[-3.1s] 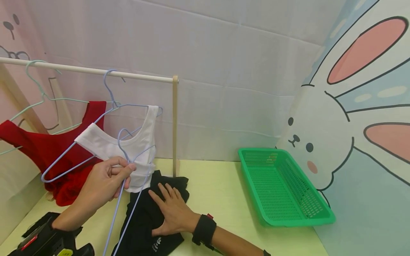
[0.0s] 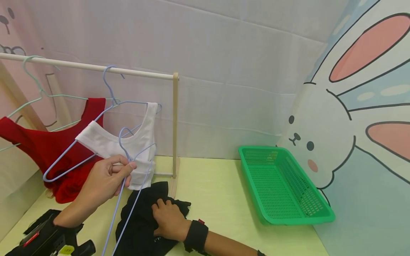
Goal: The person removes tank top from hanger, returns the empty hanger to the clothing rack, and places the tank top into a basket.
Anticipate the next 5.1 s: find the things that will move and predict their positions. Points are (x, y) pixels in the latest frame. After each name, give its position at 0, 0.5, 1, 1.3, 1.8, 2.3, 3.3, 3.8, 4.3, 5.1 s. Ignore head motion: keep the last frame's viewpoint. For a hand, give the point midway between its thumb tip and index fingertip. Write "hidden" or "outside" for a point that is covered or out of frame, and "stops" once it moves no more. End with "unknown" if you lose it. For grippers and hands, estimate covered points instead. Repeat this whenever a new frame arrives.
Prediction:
black tank top: (147, 220) (149, 221) (152, 223) (153, 223) (158, 222) (161, 220) (179, 205) (186, 200) (195, 194) (209, 184)
blue wire hanger: (129, 185) (129, 185) (127, 185) (126, 183) (123, 180) (121, 177) (126, 173) (126, 170) (128, 166) (134, 152)
left hand: (132, 168) (133, 167) (132, 168) (131, 166) (128, 163) (126, 160) (132, 155) (132, 152) (135, 147) (141, 135)
right hand: (153, 223) (156, 224) (161, 220) (162, 220) (164, 217) (167, 213) (186, 199) (193, 195) (201, 190) (218, 180)

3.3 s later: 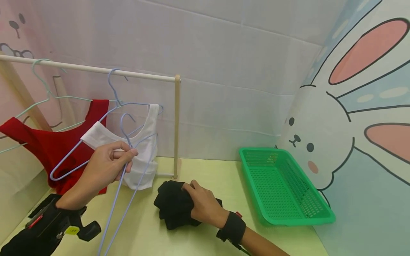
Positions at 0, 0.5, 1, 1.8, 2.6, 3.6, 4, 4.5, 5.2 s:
black tank top: (180, 205) (187, 200) (195, 194) (209, 184) (242, 174) (276, 169) (281, 172) (284, 177) (286, 180)
blue wire hanger: (129, 172) (129, 169) (131, 165) (136, 152) (137, 143) (138, 134) (140, 130) (142, 125) (142, 122)
left hand: (135, 155) (135, 152) (138, 147) (143, 135) (143, 127) (143, 117) (145, 113) (147, 109) (147, 105)
right hand: (187, 199) (194, 195) (202, 190) (219, 180) (253, 171) (287, 167) (293, 169) (295, 173) (297, 174)

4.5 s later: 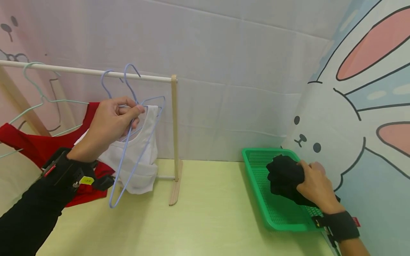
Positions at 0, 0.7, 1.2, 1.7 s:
blue wire hanger: (137, 129) (138, 125) (142, 127) (145, 130)
left hand: (142, 112) (143, 107) (147, 110) (151, 113)

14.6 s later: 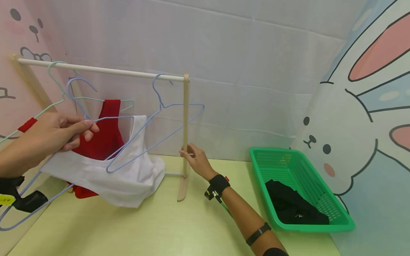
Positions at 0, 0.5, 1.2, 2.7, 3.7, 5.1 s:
blue wire hanger: (80, 151) (77, 164) (73, 179) (73, 196) (79, 202) (81, 205)
white tank top: (114, 174) (113, 182) (111, 191) (110, 202) (114, 205) (115, 205)
left hand: (93, 128) (91, 140) (89, 153) (84, 174) (90, 180) (91, 183)
right hand: (180, 152) (180, 152) (180, 152) (146, 162) (133, 164) (135, 168)

